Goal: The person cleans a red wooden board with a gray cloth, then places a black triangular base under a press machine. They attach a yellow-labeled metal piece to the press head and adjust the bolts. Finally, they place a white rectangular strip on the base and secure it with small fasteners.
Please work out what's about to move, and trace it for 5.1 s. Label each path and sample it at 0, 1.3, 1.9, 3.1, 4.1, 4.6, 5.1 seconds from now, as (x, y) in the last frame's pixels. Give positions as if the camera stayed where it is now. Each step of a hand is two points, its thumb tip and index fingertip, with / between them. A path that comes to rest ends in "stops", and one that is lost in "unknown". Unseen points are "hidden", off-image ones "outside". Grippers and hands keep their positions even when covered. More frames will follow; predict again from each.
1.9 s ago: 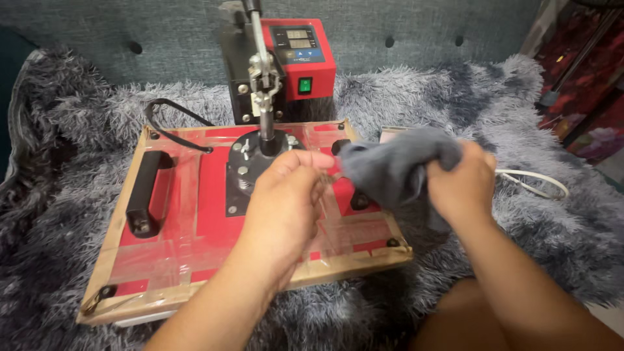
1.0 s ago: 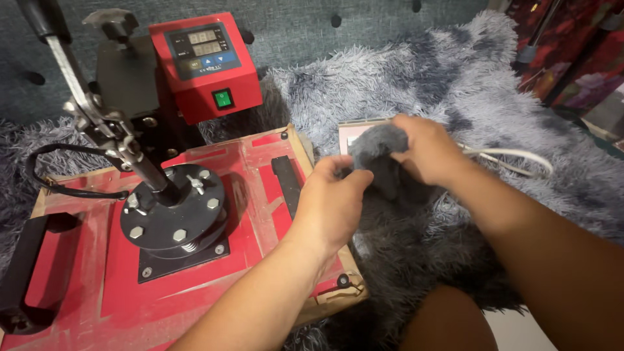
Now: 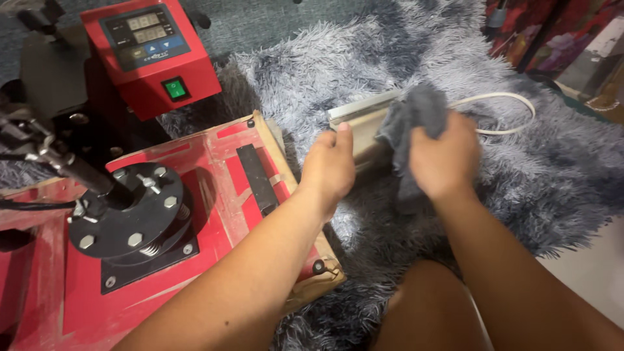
gray cloth: (412, 132) (460, 118) (337, 184) (337, 180) (422, 76) (432, 100) (373, 122)
curved pink mug press attachment: (366, 127) (349, 138) (349, 145) (374, 191) (362, 167) (360, 167) (358, 157)
left hand: (345, 126)/(350, 143) (358, 183)/(360, 175) (372, 217)/(372, 214) (373, 231)/(374, 221) (366, 229)/(368, 226) (364, 224)/(366, 217) (371, 206)/(374, 204)
right hand: (419, 130)/(437, 123) (459, 94)/(453, 89) (345, 186)/(346, 196) (316, 177)/(318, 167) (431, 67)/(440, 47) (420, 113)/(415, 124) (374, 148)/(386, 118)

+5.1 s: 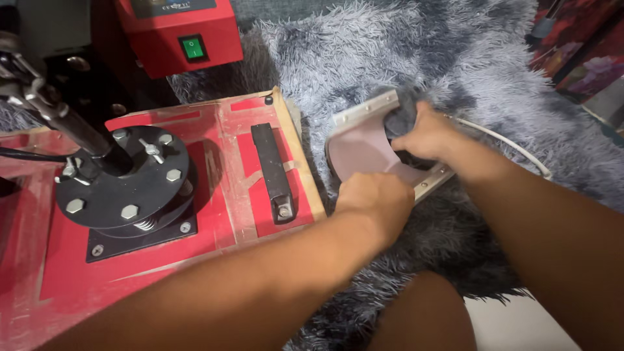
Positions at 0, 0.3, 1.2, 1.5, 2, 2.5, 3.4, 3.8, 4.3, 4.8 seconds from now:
gray cloth: (403, 115) (448, 78) (527, 94) (533, 124) (543, 128) (525, 142) (448, 202) (448, 202) (448, 202) hidden
curved pink mug press attachment: (375, 151) (396, 105) (419, 107) stops
red board with black handles: (137, 232) (137, 232) (137, 232) (137, 232) (137, 232) (137, 232) (149, 250) (131, 259) (140, 261) (123, 325)
bunch of small metal screws: hidden hidden hidden (397, 130) (392, 154) (389, 150) (381, 140) stops
left hand: (385, 209)/(388, 208) (403, 161)/(405, 164) (406, 112)/(407, 114) (418, 106)/(425, 103) (425, 136)/(416, 142) (433, 71)/(439, 91) outside outside outside/(5, 258) outside
right hand: (395, 144)/(415, 113) (435, 104)/(438, 91) (523, 74)/(562, 72) (538, 100)/(571, 105) (522, 133)/(549, 122) (504, 96)/(518, 90) (275, 174)/(276, 185) (265, 165)/(259, 183) (260, 156)/(253, 177) (285, 203)/(286, 195)

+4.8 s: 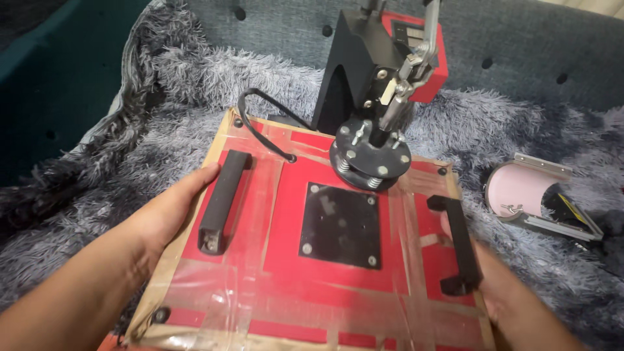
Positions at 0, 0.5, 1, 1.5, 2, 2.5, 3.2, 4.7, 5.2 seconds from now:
gray cloth: hidden hidden hidden hidden hidden hidden hidden (430, 252) (342, 228)
red board with black handles: (336, 239) (279, 238) (181, 225) (146, 180) (138, 165) (132, 166) (142, 154) stops
left hand: (216, 171)/(244, 198) (136, 167)/(179, 187) outside/(35, 192) outside outside/(20, 243) outside/(3, 288) (126, 263)/(134, 256) (384, 250)/(370, 196) (309, 217)/(300, 198)
right hand: (447, 217)/(427, 215) (398, 217)/(375, 234) (286, 171)/(277, 191) (211, 99)/(228, 130) (141, 80)/(161, 102) (149, 79)/(171, 89) (289, 235)/(291, 236) (433, 214)/(428, 199) (377, 241)/(372, 231)

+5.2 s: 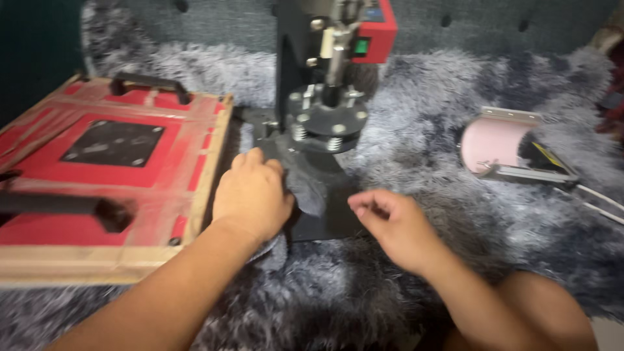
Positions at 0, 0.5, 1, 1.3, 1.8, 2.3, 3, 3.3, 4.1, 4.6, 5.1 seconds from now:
gray cloth: (297, 190) (267, 180) (268, 188) (315, 188) (291, 195) (280, 189) (366, 202) (290, 279) (339, 187) (275, 152) (291, 139)
left hand: (285, 198)/(273, 181) (315, 153)/(303, 137) (328, 183)/(330, 168) (328, 183)/(331, 175) (326, 148)/(330, 143) (306, 135)/(308, 134) (356, 219)/(358, 209) (365, 294)/(365, 299) (289, 279)/(283, 242) (292, 183)/(282, 168) (301, 167)/(295, 153)
right hand: (356, 213)/(350, 204) (379, 229)/(373, 224) (376, 232)/(372, 229) (389, 220)/(383, 217) (381, 194)/(374, 190) (402, 209)/(391, 207) (413, 240)/(400, 238) (381, 254)/(371, 232) (363, 184)/(362, 179) (289, 196)/(281, 176) (303, 190)/(312, 151)

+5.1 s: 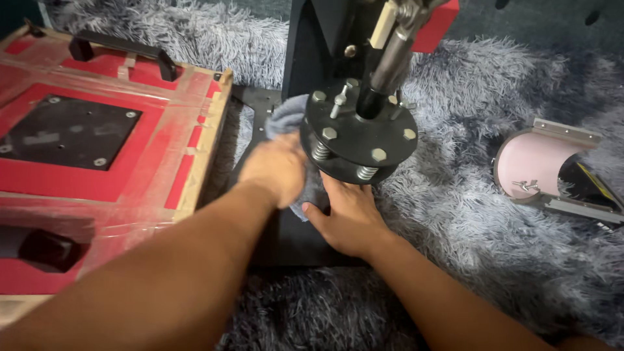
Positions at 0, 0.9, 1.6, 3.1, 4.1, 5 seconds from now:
gray cloth: (293, 137) (257, 137) (270, 117) (372, 205) (313, 166) (222, 289)
left hand: (302, 174)/(297, 154) (273, 113)/(269, 111) (275, 105)/(267, 115) (354, 211)/(356, 181) (327, 197)/(321, 196) (270, 274)/(268, 230)
right hand: (305, 210)/(319, 159) (311, 207)/(320, 204) (301, 206)/(312, 172) (368, 236)/(367, 222) (335, 178)/(332, 166) (218, 258)/(210, 222)

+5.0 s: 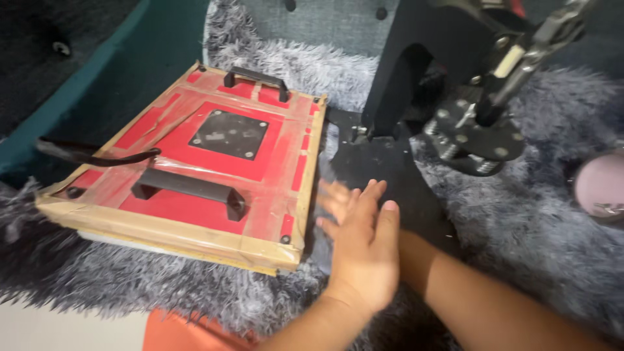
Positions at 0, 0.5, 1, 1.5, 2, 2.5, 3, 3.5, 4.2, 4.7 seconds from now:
gray cloth: (324, 244) (463, 209) (469, 207) (495, 192) (474, 191) (478, 120) (507, 173) (486, 158) (483, 164) (483, 191)
left hand: (389, 210)/(379, 189) (383, 166)/(409, 173) (395, 156)/(421, 153) (413, 103)/(448, 99) (421, 74)/(423, 79) (430, 139)/(437, 150) (449, 157)/(499, 182) (468, 174)/(482, 175) (436, 164)/(484, 179) (452, 185)/(486, 209)
right hand: (324, 219)/(317, 194) (509, 200)/(470, 183) (502, 176)/(465, 171) (524, 136)/(474, 140) (543, 150)/(502, 154) (458, 155)/(468, 128) (577, 146)/(570, 131) (508, 156)/(500, 141) (489, 197)/(497, 167) (482, 227)/(477, 202)

